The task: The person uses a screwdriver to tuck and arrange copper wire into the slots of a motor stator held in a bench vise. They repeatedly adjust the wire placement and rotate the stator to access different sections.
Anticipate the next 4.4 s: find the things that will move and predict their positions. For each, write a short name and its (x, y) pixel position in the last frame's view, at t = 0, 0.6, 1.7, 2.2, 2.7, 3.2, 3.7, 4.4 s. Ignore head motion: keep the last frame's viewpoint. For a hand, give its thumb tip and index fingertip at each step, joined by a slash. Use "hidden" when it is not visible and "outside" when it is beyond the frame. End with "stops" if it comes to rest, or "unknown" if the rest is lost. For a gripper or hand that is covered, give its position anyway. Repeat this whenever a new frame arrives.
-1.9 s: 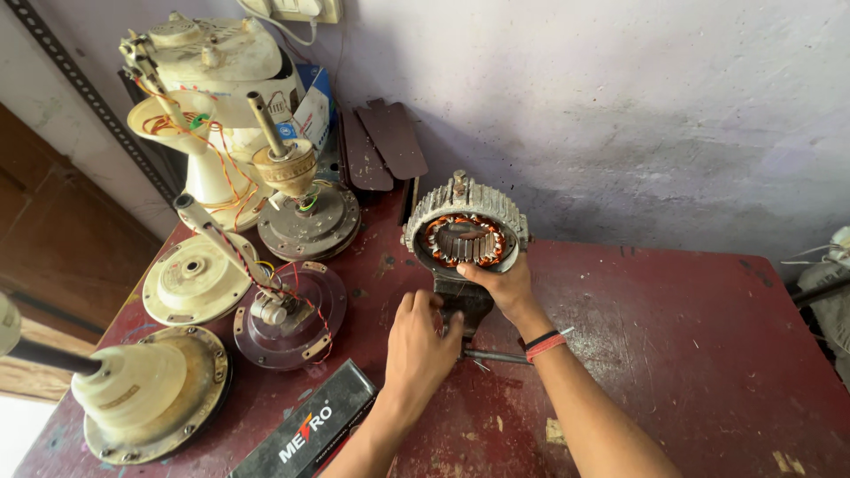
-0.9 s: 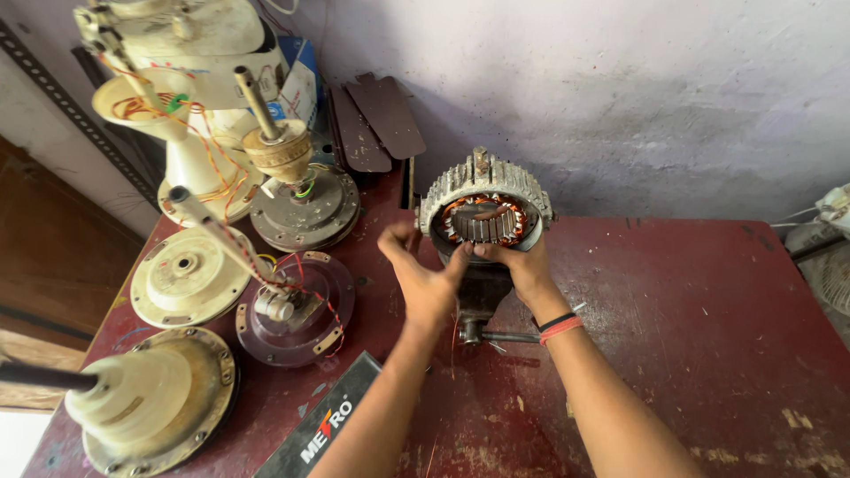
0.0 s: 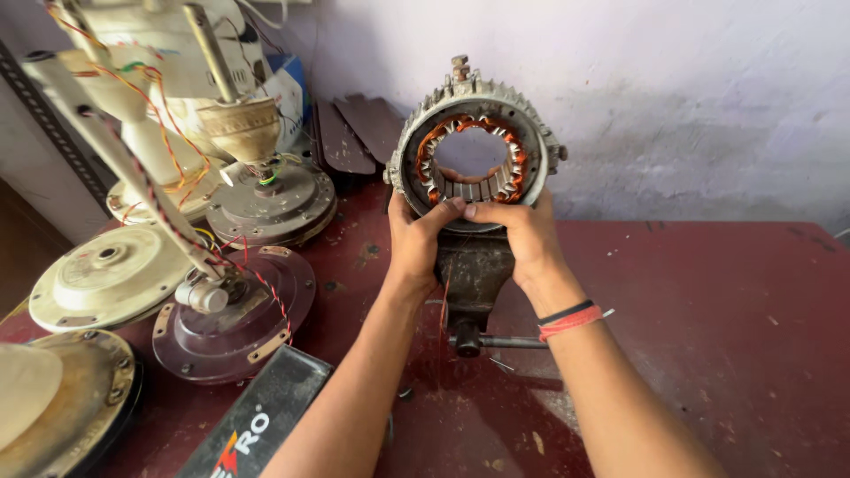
motor stator with copper windings: (470, 153) (477, 177) (481, 181) (487, 206) (498, 212) (487, 230) (492, 224) (492, 224)
loose copper wire strand: (444, 305) (444, 305) (444, 305) (444, 305) (444, 305) (459, 354) (452, 389) (516, 302)
left hand: (459, 202)/(441, 179) (465, 227)/(446, 200) (463, 233)/(448, 207) (473, 262)/(460, 234) (448, 252)/(407, 215) (441, 308)/(468, 287) (453, 336)/(488, 304) (468, 304)/(471, 294)
right hand: (471, 214)/(476, 186) (484, 233)/(488, 200) (484, 240)/(494, 205) (544, 260)/(542, 238) (507, 344)/(488, 331) (475, 379)/(467, 383) (463, 426)/(468, 429) (505, 300)/(499, 285)

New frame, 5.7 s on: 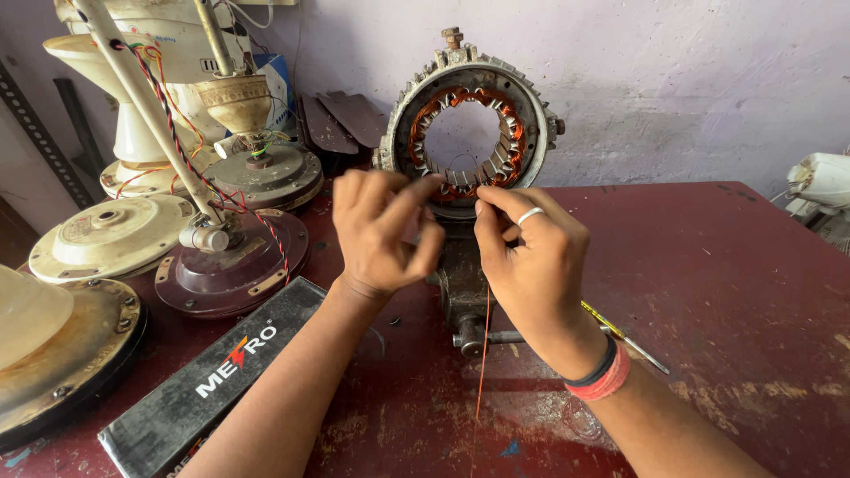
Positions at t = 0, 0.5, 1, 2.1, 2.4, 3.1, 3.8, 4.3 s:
loose copper wire strand: (485, 339) (478, 332) (478, 320) (466, 301) (464, 301) (465, 305) (473, 309) (485, 315)
left hand: (422, 215)/(425, 180) (342, 142)/(421, 145) (375, 115)/(439, 126) (406, 129)/(458, 155) (408, 137)/(449, 166) (409, 138)/(442, 150) (421, 147)/(452, 153) (440, 221)/(445, 148)
right hand: (482, 201)/(482, 187) (476, 188)/(472, 171) (473, 191)/(472, 175) (468, 220)/(471, 212) (469, 218)/(472, 209) (472, 215)/(475, 205) (468, 221)/(474, 213) (476, 221)/(481, 215)

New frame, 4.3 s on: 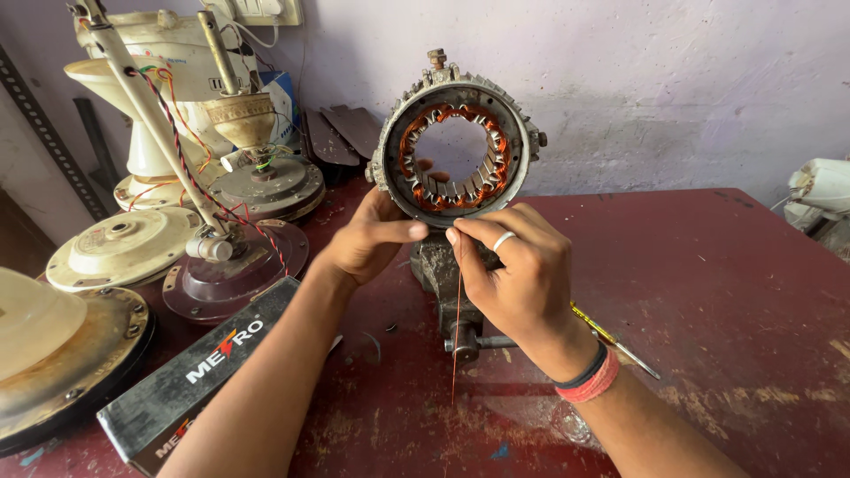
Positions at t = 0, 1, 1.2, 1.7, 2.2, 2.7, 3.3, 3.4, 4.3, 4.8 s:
yellow-handled screwdriver: (594, 327) (594, 327) (594, 327) (594, 327) (594, 327) (594, 327) (688, 144) (667, 170) (563, 226) (543, 252)
loose copper wire strand: (457, 319) (438, 354) (407, 368) (419, 345) stops
left hand: (425, 229)/(432, 159) (446, 208)/(436, 180) (447, 210)/(437, 182) (439, 208)/(430, 186) (440, 199)/(434, 189) (444, 201)/(430, 180) stops
right hand: (454, 230)/(460, 223) (433, 266)/(442, 272) (409, 297)/(422, 306) (499, 176)/(553, 147) (455, 203)/(463, 183) (547, 216)/(557, 221) (699, 146)/(680, 155) (697, 170)/(682, 168) (538, 226)/(563, 202) (515, 244)/(533, 220)

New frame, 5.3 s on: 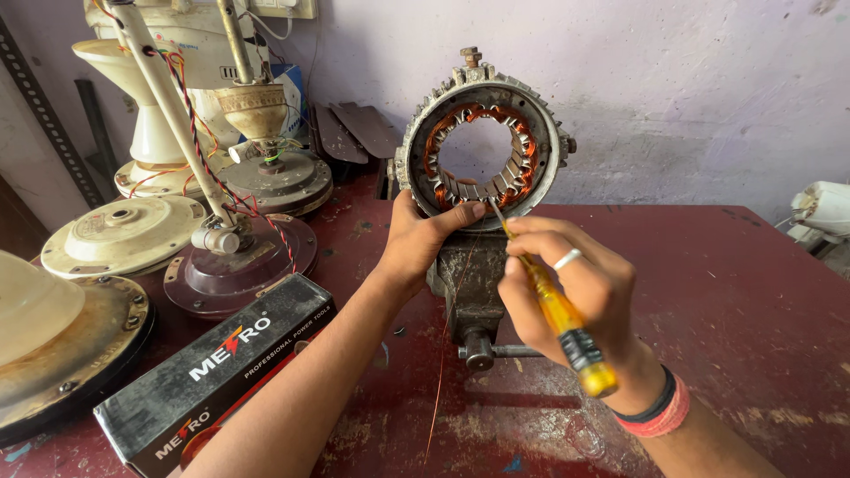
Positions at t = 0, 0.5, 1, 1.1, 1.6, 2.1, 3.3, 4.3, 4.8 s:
yellow-handled screwdriver: (554, 303) (537, 277) (530, 264) (538, 259) (646, 176) (652, 175) (656, 167) (538, 263) (610, 280)
right hand: (516, 258)/(518, 245) (506, 229)/(511, 228) (494, 229)/(505, 219) (498, 227)/(511, 216) (579, 178)/(576, 174) (577, 172)/(580, 169) (571, 170)/(583, 168) (495, 209)/(505, 214) (519, 217)/(522, 212)

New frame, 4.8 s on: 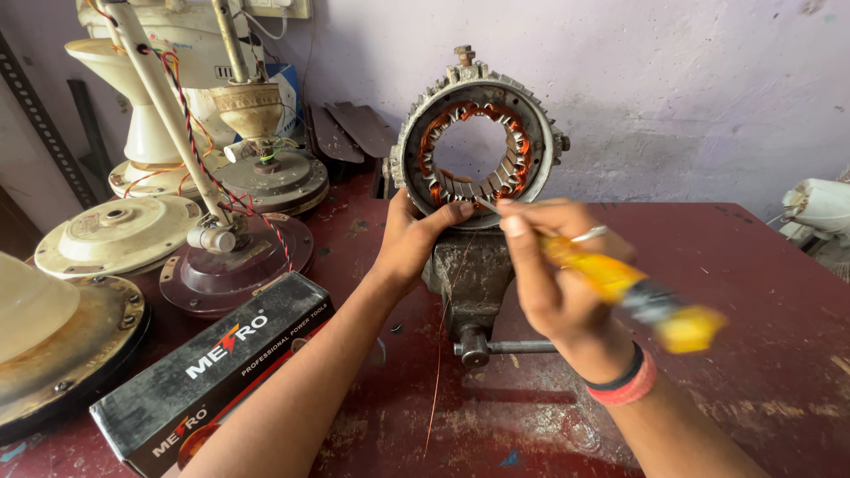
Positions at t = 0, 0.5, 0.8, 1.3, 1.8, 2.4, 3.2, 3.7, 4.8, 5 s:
yellow-handled screwdriver: (598, 272) (548, 270) (521, 300) (588, 265) (589, 265) (597, 276) (676, 214) (649, 164) (641, 230) (622, 276)
dark metal bench vise: (470, 275) (470, 275) (455, 291) (486, 283) (498, 279) (498, 279) (498, 279) (498, 279) (506, 273) (507, 272)
left hand: (467, 208)/(456, 185) (465, 211)/(455, 186) (474, 213)/(454, 193) (488, 217)/(451, 191) (488, 228)/(464, 201) (488, 220)/(463, 189) (471, 197)/(458, 191) (467, 199)/(461, 189) (488, 209)/(466, 187) (489, 209)/(466, 188)
right hand: (514, 216)/(517, 211) (478, 224)/(487, 220) (471, 238)/(474, 237) (518, 226)/(514, 223) (517, 237)/(513, 230) (522, 238)/(524, 237) (571, 186)/(558, 176) (549, 176)/(539, 181) (541, 211)/(535, 210) (543, 234)/(542, 227)

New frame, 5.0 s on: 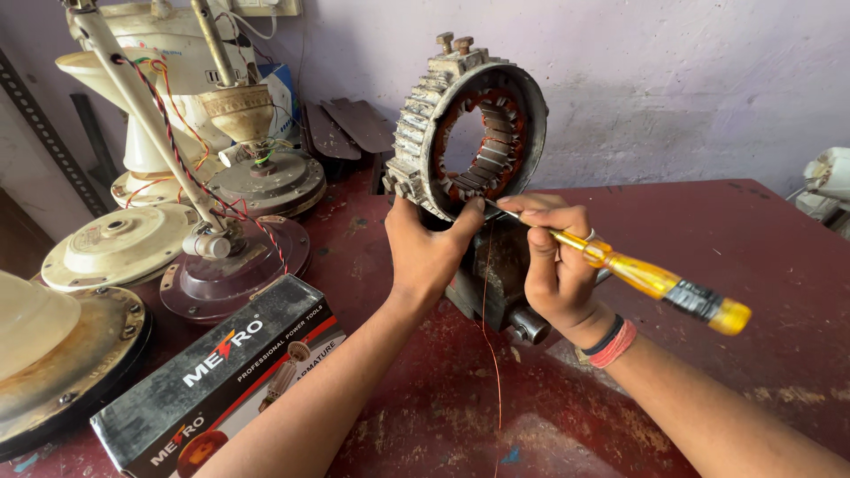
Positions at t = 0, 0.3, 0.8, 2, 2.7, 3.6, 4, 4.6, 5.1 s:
yellow-handled screwdriver: (622, 266) (608, 274) (672, 235) (636, 206) (618, 199) (574, 278) (655, 118) (559, 121) (560, 130)
dark metal bench vise: (491, 270) (489, 268) (489, 267) (479, 268) (479, 268) (464, 279) (461, 273) (463, 262) (468, 266)
left hand: (477, 201)/(453, 180) (475, 197)/(447, 173) (466, 202)/(449, 177) (467, 193)/(438, 169) (465, 196)/(439, 168) (458, 205)/(431, 167) (458, 203)/(431, 169) (457, 198)/(435, 170) (452, 196)/(427, 164)
right hand: (533, 225)/(534, 217) (526, 225)/(525, 217) (563, 204)/(559, 194) (530, 189)/(527, 187) (513, 185)/(512, 187) (501, 228)/(504, 226) (579, 136)/(588, 142) (471, 186)/(486, 164) (468, 203)/(473, 163)

